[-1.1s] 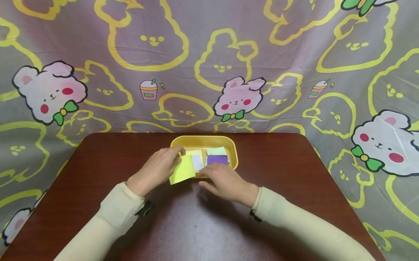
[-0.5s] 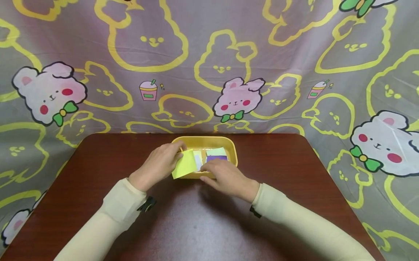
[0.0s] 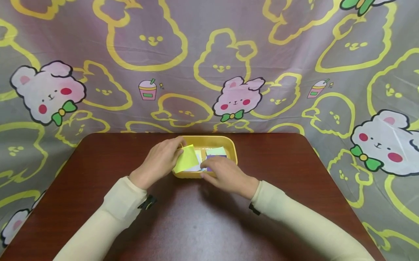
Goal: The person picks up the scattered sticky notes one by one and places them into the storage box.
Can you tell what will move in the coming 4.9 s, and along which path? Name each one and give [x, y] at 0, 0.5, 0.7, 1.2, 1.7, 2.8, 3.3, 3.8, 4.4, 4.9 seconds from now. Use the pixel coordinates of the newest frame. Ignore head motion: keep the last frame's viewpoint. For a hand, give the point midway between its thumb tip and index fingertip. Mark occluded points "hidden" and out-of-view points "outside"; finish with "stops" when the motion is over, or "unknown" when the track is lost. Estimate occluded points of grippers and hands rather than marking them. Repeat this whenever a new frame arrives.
yellow sticky note pad: [187, 159] [189, 156] [191, 154] [192, 153] [193, 150] [195, 149] [196, 150] [196, 153] stops
left hand: [183, 149] [187, 148] [188, 146] [190, 145] [189, 143] [193, 142] [195, 144] [192, 149] [195, 154] [192, 155]
right hand: [200, 172] [202, 169] [203, 168] [203, 166] [205, 163] stops

